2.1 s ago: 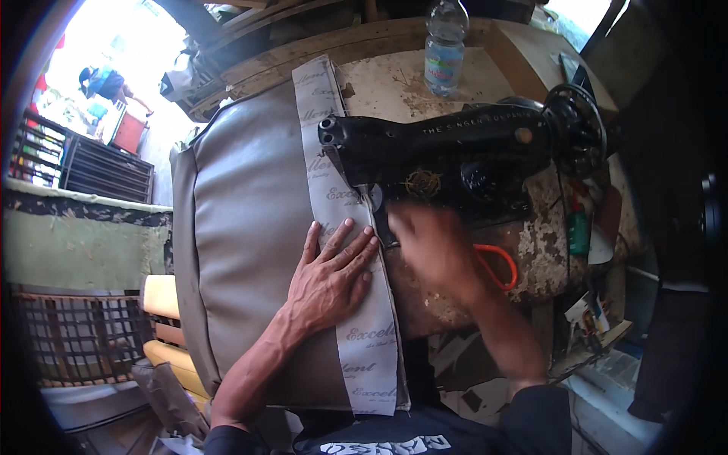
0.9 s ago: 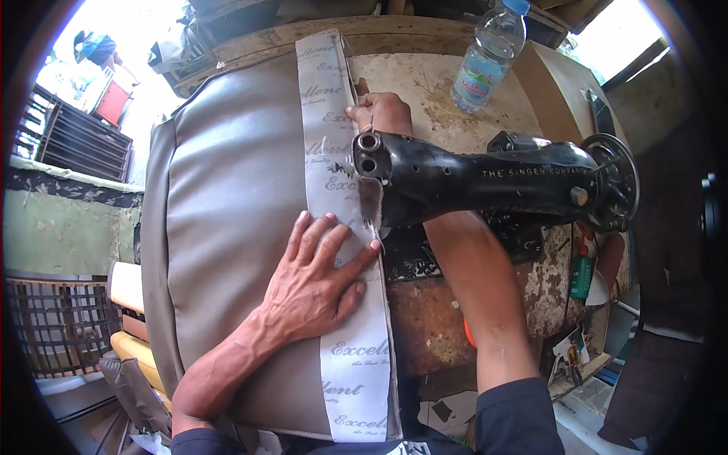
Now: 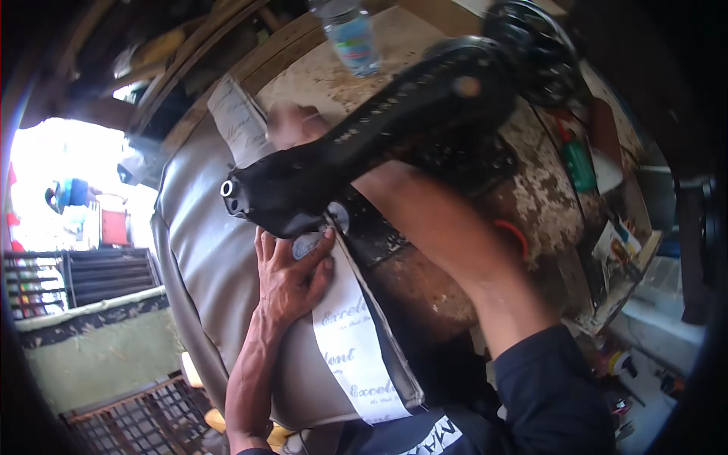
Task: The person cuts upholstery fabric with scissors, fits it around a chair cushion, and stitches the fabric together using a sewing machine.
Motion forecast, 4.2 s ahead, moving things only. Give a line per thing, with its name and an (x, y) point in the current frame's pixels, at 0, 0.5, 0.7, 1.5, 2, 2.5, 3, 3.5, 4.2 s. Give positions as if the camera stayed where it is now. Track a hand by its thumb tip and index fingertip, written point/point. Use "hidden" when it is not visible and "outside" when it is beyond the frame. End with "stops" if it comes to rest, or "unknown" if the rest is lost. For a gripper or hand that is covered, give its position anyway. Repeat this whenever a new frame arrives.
grey-brown vinyl cushion cover with white printed strip: (245, 267) (264, 282) (258, 289) (259, 301) (253, 298) (270, 286) (285, 286) (264, 279) (251, 271)
left hand: (325, 264)/(332, 235) (342, 296)/(335, 257) (348, 308)/(338, 267) (384, 322)/(365, 281) (384, 324)/(364, 283) (377, 327)/(360, 283) (367, 332)/(344, 290) (374, 330)/(360, 286) (387, 334)/(370, 288)
right hand: (268, 133)/(279, 125) (373, 208)/(375, 205) (386, 215)/(384, 206) (431, 366)/(415, 363) (345, 177)/(343, 181) (322, 159)/(318, 171) (299, 168)/(294, 167) (276, 158)/(275, 139) (265, 154)/(278, 144)

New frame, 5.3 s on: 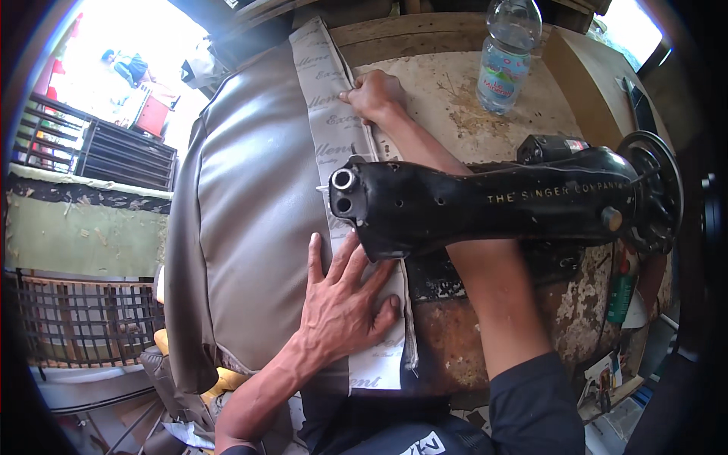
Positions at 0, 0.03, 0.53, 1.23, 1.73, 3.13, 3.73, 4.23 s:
grey-brown vinyl cushion cover with white printed strip: (273, 205) (265, 209) (272, 202) (244, 215) (292, 168) (275, 178) (277, 173) (274, 158)
left hand: (395, 302)/(396, 253) (392, 301)/(391, 255) (390, 291)/(386, 267) (66, 259)/(72, 253) (231, 297)/(213, 264) (368, 343)/(392, 321) (366, 327)/(397, 303) (369, 305)/(395, 274)
right hand: (348, 92)/(361, 95) (342, 94)/(355, 97) (333, 90)/(352, 90) (361, 75)/(370, 87) (385, 78)/(400, 79) (388, 140)/(393, 129) (379, 116)/(394, 114) (375, 97)/(388, 98)

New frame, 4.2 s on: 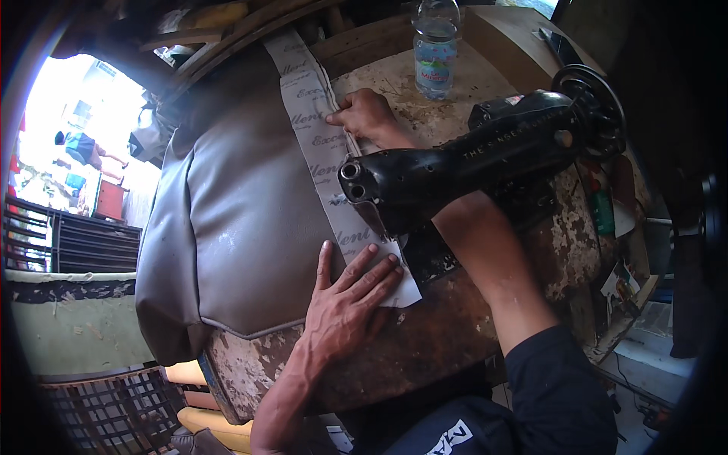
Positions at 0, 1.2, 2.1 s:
grey-brown vinyl cushion cover with white printed strip: (253, 199) (243, 178) (227, 184)
left hand: (385, 307)/(399, 269) (360, 259)/(373, 240) (360, 238)/(370, 217)
right hand: (328, 120)/(339, 118) (334, 109)/(344, 99) (398, 177)/(386, 178)

